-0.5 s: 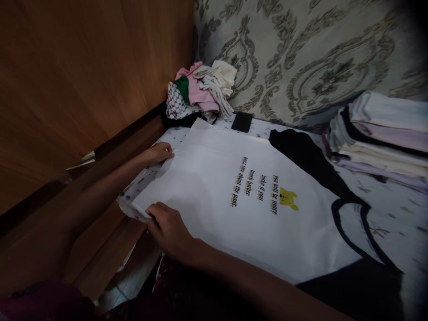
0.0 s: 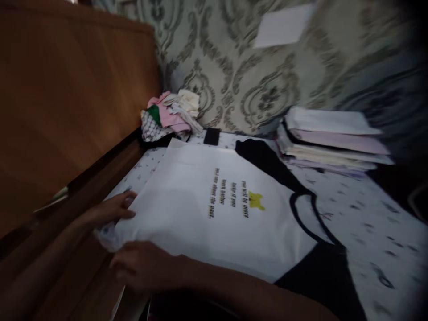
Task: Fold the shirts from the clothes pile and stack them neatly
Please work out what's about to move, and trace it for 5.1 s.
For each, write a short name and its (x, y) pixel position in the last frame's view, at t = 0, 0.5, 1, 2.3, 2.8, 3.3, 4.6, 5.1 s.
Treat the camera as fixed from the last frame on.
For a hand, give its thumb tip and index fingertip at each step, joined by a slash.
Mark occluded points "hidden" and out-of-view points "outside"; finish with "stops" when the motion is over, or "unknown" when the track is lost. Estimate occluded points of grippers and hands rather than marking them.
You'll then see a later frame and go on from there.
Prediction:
white T-shirt with black sleeves: (229, 203) (227, 212) (225, 206) (226, 204) (230, 218) (228, 219) (229, 220) (235, 227)
left hand: (138, 213)/(140, 203) (211, 180)/(211, 167) (185, 151)/(186, 148) (190, 140)/(189, 141) (175, 163)/(174, 165) unknown
right hand: (115, 274)/(111, 274) (219, 188)/(215, 183) (250, 184)/(245, 177) (276, 141)/(274, 138) (305, 211)/(302, 209) (328, 189)/(322, 192) (307, 200)/(318, 212) (312, 191)/(306, 187)

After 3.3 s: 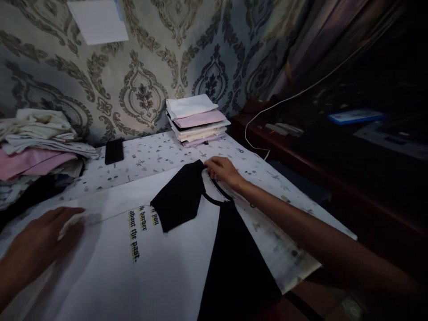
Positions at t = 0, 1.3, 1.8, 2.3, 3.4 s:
white T-shirt with black sleeves: (150, 248) (148, 253) (153, 258) (153, 242) (151, 245)
right hand: (204, 165)/(202, 169) (199, 180)/(206, 186) (198, 171)/(195, 169) (203, 162)/(201, 162) (155, 209)/(154, 213)

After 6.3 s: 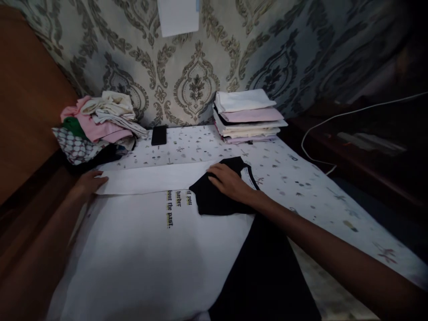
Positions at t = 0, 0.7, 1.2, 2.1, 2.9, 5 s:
white T-shirt with black sleeves: (182, 227) (180, 223) (179, 227) (182, 226) (181, 225) (179, 204)
right hand: (210, 177)/(205, 174) (221, 167)/(227, 156) (263, 169)/(258, 163) outside (339, 279)/(306, 280) (285, 222)/(289, 230)

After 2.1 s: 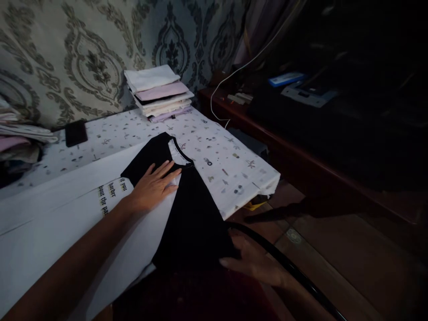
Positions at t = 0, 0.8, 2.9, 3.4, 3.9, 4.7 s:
white T-shirt with black sleeves: (120, 212) (124, 212) (118, 195) (118, 195) (118, 195) (123, 196)
left hand: (177, 185)/(181, 170) (89, 289)/(107, 260) unknown
right hand: (219, 259)/(217, 261) (193, 186)/(187, 197) (193, 170)/(198, 174) (195, 168)/(197, 171) (199, 171)/(195, 164) (184, 165)/(183, 167)

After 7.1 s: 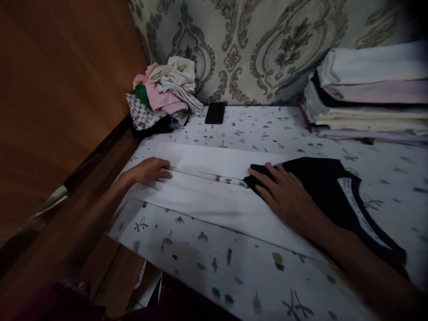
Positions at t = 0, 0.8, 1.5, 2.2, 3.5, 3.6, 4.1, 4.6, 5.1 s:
white T-shirt with black sleeves: (237, 192) (229, 186) (226, 188) (224, 186) (234, 187) (235, 185) (232, 187) (229, 186) (233, 188)
left hand: (173, 176)/(166, 176) (149, 163)/(148, 167) (148, 164)/(147, 168) (167, 181)/(172, 168) (151, 165)/(146, 166) (150, 165)/(146, 166) (146, 163)/(147, 163) (144, 169)/(145, 165) (140, 178)/(138, 178)
right hand: (257, 186)/(250, 171) (250, 179)/(246, 185) (210, 180)/(209, 186) (192, 192)/(185, 182) (275, 163)/(272, 164) (274, 161)/(271, 162) (254, 177)/(247, 169) (247, 188)/(239, 174) (247, 187)/(239, 174)

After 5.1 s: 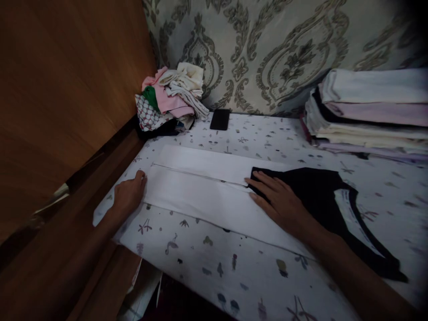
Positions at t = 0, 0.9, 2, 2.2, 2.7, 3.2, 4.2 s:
white T-shirt with black sleeves: (239, 194) (244, 195) (252, 198) stops
left hand: (144, 180)/(142, 179) (193, 202)/(199, 183) (167, 181)/(175, 161) (180, 167)/(179, 153) (181, 158)/(177, 144) (259, 162)/(255, 159) (215, 152)/(215, 148)
right hand: (252, 194)/(243, 181) (223, 216)/(216, 196) (291, 197)/(294, 180) (281, 182)/(288, 169) (280, 184)/(287, 171) (376, 213)/(371, 207) (393, 228)/(376, 210)

